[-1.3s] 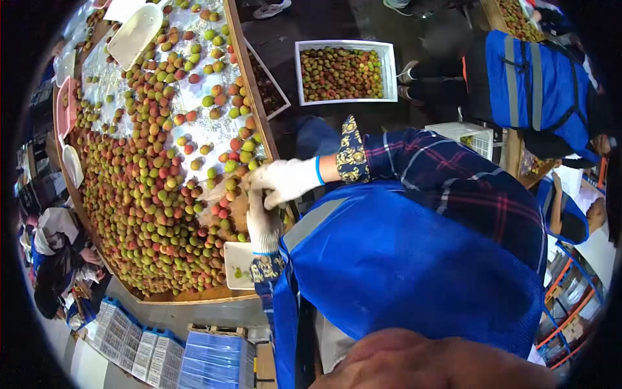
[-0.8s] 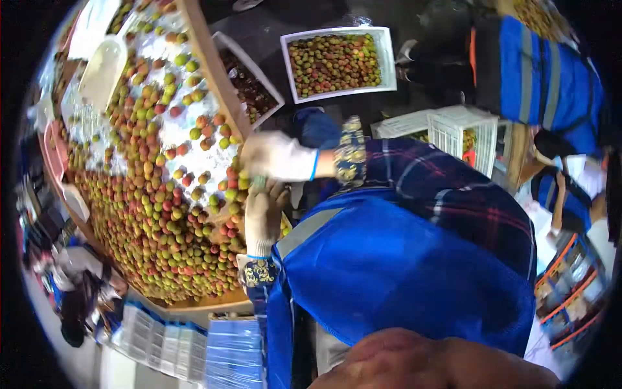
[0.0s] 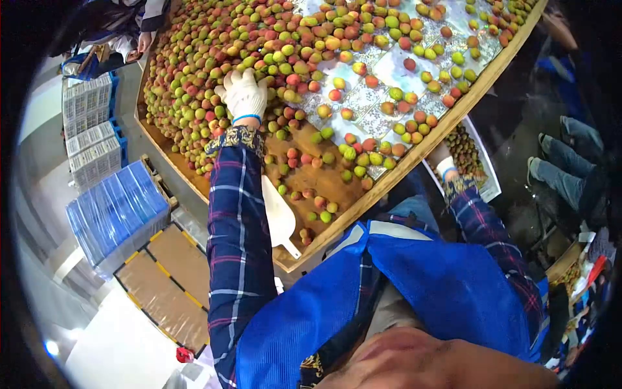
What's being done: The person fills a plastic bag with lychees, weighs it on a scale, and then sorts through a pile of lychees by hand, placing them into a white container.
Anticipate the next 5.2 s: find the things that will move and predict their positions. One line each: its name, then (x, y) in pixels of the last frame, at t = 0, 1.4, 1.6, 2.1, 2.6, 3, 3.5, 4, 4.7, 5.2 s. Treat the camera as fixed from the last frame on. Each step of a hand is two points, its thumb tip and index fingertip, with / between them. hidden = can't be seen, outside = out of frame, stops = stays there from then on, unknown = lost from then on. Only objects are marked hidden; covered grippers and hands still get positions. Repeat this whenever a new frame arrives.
left hand: (263, 79)/(251, 72) (383, 109)/(386, 114) (351, 70)/(337, 53) (375, 108)/(368, 82) (324, 74)/(320, 65) (351, 84)/(347, 75) (366, 123)/(369, 115) (356, 153)/(361, 135) (346, 149)/(358, 148) (356, 144)/(349, 129)
right hand: (425, 136)/(423, 128) (403, 118)/(403, 112) (402, 121)/(402, 114) (353, 145)/(353, 139) (377, 156)/(373, 148) (390, 154)/(388, 146) (390, 132)/(389, 122) (356, 157)/(350, 145) (354, 149)/(351, 140) (365, 132)/(365, 127)

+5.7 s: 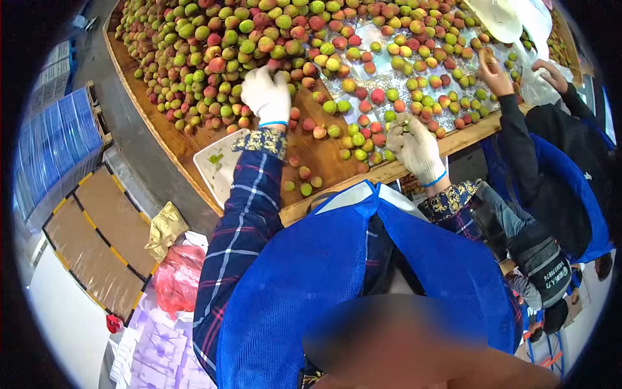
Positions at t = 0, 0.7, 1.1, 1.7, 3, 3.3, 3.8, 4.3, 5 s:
left hand: (281, 70)/(272, 71) (350, 108)/(357, 96) (364, 105)/(356, 80) (300, 80)/(286, 72) (420, 181)/(444, 167) (418, 179)/(439, 165) (342, 133)/(340, 122) (279, 60)/(273, 49) (275, 59)/(276, 48)
right hand: (411, 115)/(401, 118) (390, 119)/(379, 124) (385, 122)/(374, 129) (384, 126)/(374, 133) (424, 158)/(420, 156) (438, 157)/(432, 157) (453, 71)/(457, 67) (412, 131)/(415, 128) (398, 149)/(397, 151)

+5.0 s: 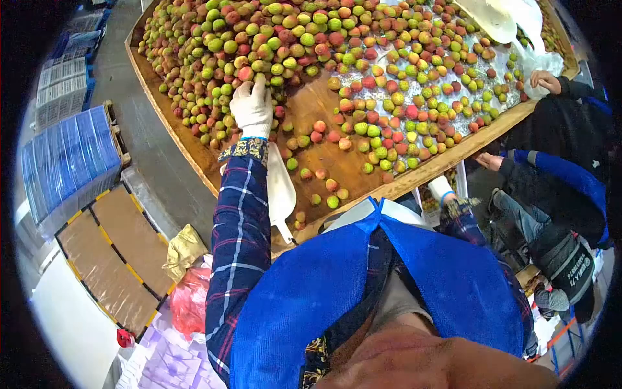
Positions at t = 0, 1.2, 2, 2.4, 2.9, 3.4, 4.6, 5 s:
orange-green lychee: hidden hidden (314, 140) (326, 152) (331, 155) hidden hidden hidden
left hand: (266, 90)/(264, 75) (263, 86)/(263, 82) (314, 140)/(309, 127) (333, 153)/(335, 140) (338, 160)/(341, 150) (324, 129)/(315, 117) (339, 126)/(339, 121) (348, 135)/(348, 122)
right hand: (424, 171)/(423, 172) (324, 131)/(325, 127) (315, 147)/(315, 135) (338, 146)/(326, 140) (336, 152)/(336, 148) (322, 99)/(321, 96) (395, 135)/(384, 132) (370, 134)/(362, 130)

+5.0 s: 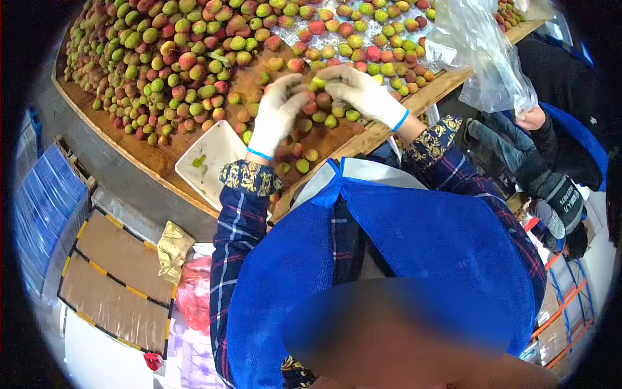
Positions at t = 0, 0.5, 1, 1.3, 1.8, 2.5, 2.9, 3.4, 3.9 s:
left hand: (304, 94)/(302, 78) (322, 103)/(314, 85) (229, 66)/(220, 65) (282, 87)/(280, 85) (341, 129)/(343, 112) (350, 129)/(349, 113) (346, 132)/(343, 114) (191, 76)/(177, 74) (231, 76)/(213, 65)
right hand: (329, 88)/(319, 85) (321, 95)/(328, 91) (332, 90)/(325, 90) (329, 88)/(317, 89) (396, 111)/(388, 112) (358, 82)/(358, 79) (363, 99)/(366, 99) (256, 57)/(251, 44) (221, 57)/(208, 39)

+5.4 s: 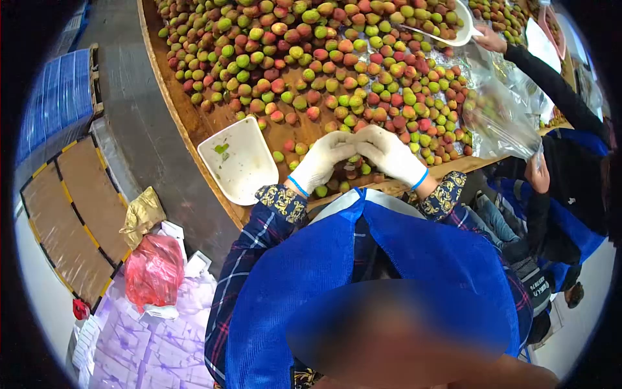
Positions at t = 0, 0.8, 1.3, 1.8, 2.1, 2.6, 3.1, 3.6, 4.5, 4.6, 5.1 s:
red lychee: hidden hidden hidden hidden (346, 131) (364, 159) hidden hidden hidden hidden hidden
left hand: (354, 146)/(357, 140) (362, 152)/(364, 150) (287, 85)/(284, 79) (278, 89)/(280, 76) (343, 138)/(345, 121) (362, 151)/(371, 150) (308, 74)/(291, 56) (332, 92)/(320, 71) (293, 89)/(289, 72) (287, 85)/(282, 70) (281, 79)/(272, 68)
right hand: (361, 145)/(356, 143) (370, 146)/(373, 144) (378, 144)/(375, 136) (376, 149)/(372, 142) (375, 142)/(371, 136) (369, 157)/(365, 150) (388, 135)/(385, 133) (372, 44)/(368, 38) (404, 98)/(404, 86) (393, 113)/(390, 108) (408, 143)/(407, 142)

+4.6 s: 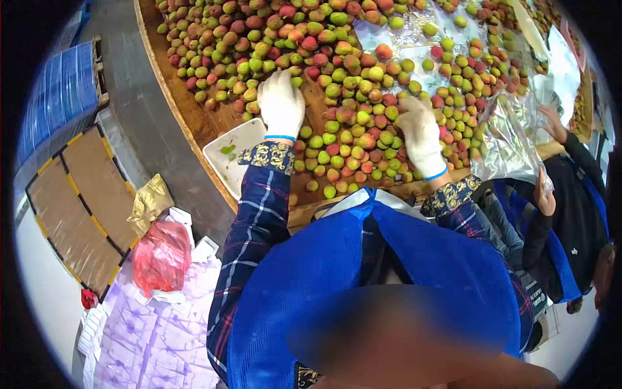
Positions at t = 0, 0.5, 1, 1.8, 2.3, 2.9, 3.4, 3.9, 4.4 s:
left hand: (294, 85)/(289, 69) (288, 78)/(278, 66) (366, 129)/(385, 133) (423, 165)/(417, 166) (405, 201)/(406, 191) (345, 179)/(348, 170) (246, 79)/(232, 72) (239, 73)/(231, 71) (300, 101)/(299, 103)
right hand: (403, 120)/(401, 114) (417, 152)/(417, 150) (431, 205)/(428, 199) (455, 257)/(452, 251) (453, 217)/(451, 210) (433, 167)/(435, 164) (424, 173)/(427, 180) (416, 176)/(417, 180) (427, 192)/(426, 185)

